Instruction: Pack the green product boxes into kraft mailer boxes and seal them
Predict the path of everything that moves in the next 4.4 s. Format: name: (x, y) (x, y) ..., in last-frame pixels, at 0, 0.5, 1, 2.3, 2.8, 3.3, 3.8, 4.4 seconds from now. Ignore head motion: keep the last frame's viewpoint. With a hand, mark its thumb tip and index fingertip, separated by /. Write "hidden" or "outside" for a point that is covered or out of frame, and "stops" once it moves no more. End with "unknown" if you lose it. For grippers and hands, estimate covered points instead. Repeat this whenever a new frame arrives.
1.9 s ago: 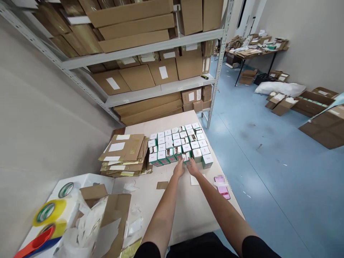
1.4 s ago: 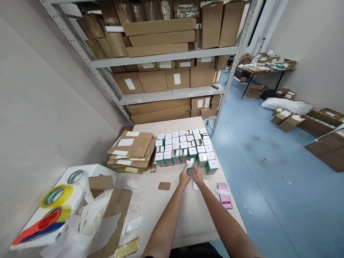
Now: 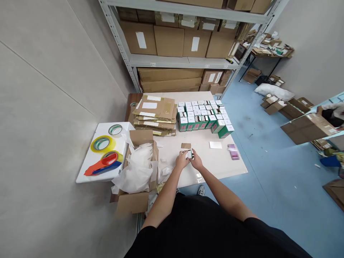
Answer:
pale green tumbler: hidden hidden (188, 156) (202, 140) (200, 142) (208, 136) (205, 134) (202, 136)
left hand: (187, 158)/(188, 151) (183, 155)/(183, 148) (189, 162)/(185, 150) (187, 154)/(181, 143) (210, 136)/(192, 116) (217, 132)/(192, 111) (213, 130)/(188, 110) (211, 133)/(186, 112)
right hand: (191, 159)/(192, 149) (190, 158)/(191, 149) (195, 155)/(195, 148) (201, 130)/(205, 126) (206, 131)/(201, 120) (208, 147)/(210, 121) (208, 146)/(209, 121) (203, 149)/(206, 124)

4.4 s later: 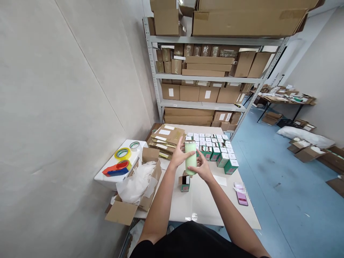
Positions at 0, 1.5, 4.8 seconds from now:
green and white product box: (185, 183) (185, 183) (180, 173)
left hand: (195, 153)/(181, 136) (192, 153)/(181, 142) (177, 175)/(178, 170)
right hand: (188, 167)/(197, 149) (185, 170)/(197, 152) (181, 172)/(182, 169)

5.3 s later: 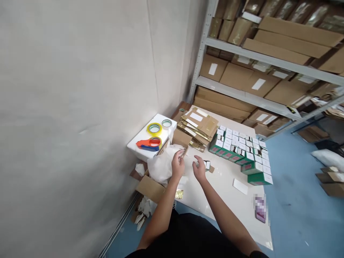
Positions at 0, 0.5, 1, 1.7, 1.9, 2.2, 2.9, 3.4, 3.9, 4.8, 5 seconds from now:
orange and blue tape dispenser: (150, 144) (148, 147) (170, 143) (244, 191) (251, 205) (250, 214) (252, 218) stops
left hand: (181, 158)/(183, 150) (140, 166)/(139, 160) (143, 158)/(138, 153) (231, 166)/(223, 155) (240, 177)/(229, 163) (243, 186)/(231, 171) (224, 172)/(218, 165) (192, 132)/(190, 127) (189, 120)/(187, 116) (189, 115)/(187, 116) (191, 115)/(189, 115)
right hand: (194, 163)/(194, 156) (150, 151)/(150, 147) (172, 149)/(172, 146) (242, 198)/(241, 195) (248, 211)/(247, 208) (250, 219)/(249, 213) (234, 181)/(234, 172) (204, 143)/(203, 137) (201, 136)/(200, 130) (203, 137)/(204, 132) (211, 130)/(213, 129)

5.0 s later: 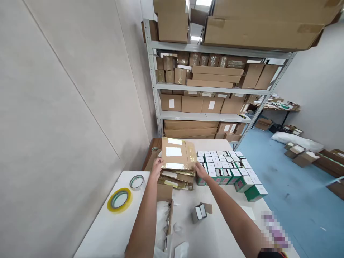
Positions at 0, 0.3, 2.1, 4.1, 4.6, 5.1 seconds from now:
orange and blue tape dispenser: (281, 253) (281, 253) (281, 253) (276, 246) (283, 256) (278, 233)
kraft mailer box with white labels: (178, 154) (193, 160) (243, 238) (240, 233) (236, 233) (241, 238)
left hand: (166, 161)/(164, 161) (176, 173)/(173, 170) (240, 253)/(226, 232) (231, 228)/(224, 224) (229, 228)/(219, 219) unknown
right hand: (193, 166)/(195, 161) (215, 165)/(214, 160) (262, 234)/(253, 227) (278, 252)/(276, 247) outside/(281, 253) (284, 245)/(283, 243)

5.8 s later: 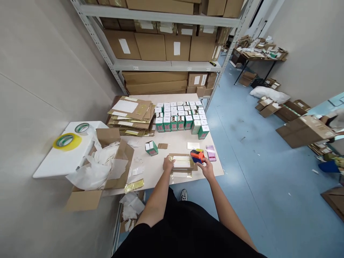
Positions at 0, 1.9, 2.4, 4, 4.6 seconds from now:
orange and blue tape dispenser: (198, 156) (184, 162) (184, 160) (179, 158) (178, 158)
right hand: (197, 162)/(200, 162) (186, 166)/(186, 164) (186, 160)/(187, 160) (179, 158)/(183, 158) (178, 159)/(183, 157)

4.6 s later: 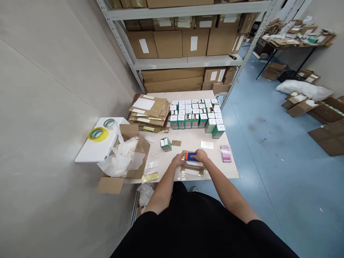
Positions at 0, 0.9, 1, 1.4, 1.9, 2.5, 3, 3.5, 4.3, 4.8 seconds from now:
orange and blue tape dispenser: (191, 156) (210, 158) (211, 159) (226, 161) (219, 167) (218, 165) stops
kraft mailer box with white labels: (192, 163) (195, 162) (195, 162) (195, 161) (194, 161) (194, 161) (194, 162) (191, 157) (190, 155) (190, 153)
left hand: (186, 165)/(185, 153) (186, 164)/(185, 151) (186, 164)/(185, 151) (187, 164)/(185, 151) (186, 164)/(184, 150) (187, 164)/(184, 150) (187, 155)/(181, 150) (178, 149)/(176, 148) (182, 157)/(177, 149) unknown
right hand: (191, 157)/(196, 156) (208, 159)/(213, 159) (209, 159)/(215, 160) (224, 161)/(229, 162) (208, 161)/(211, 159) (209, 161)/(207, 161) (202, 157)/(203, 161) (203, 152)/(201, 155) (199, 157)/(203, 155) (198, 159)/(200, 157)

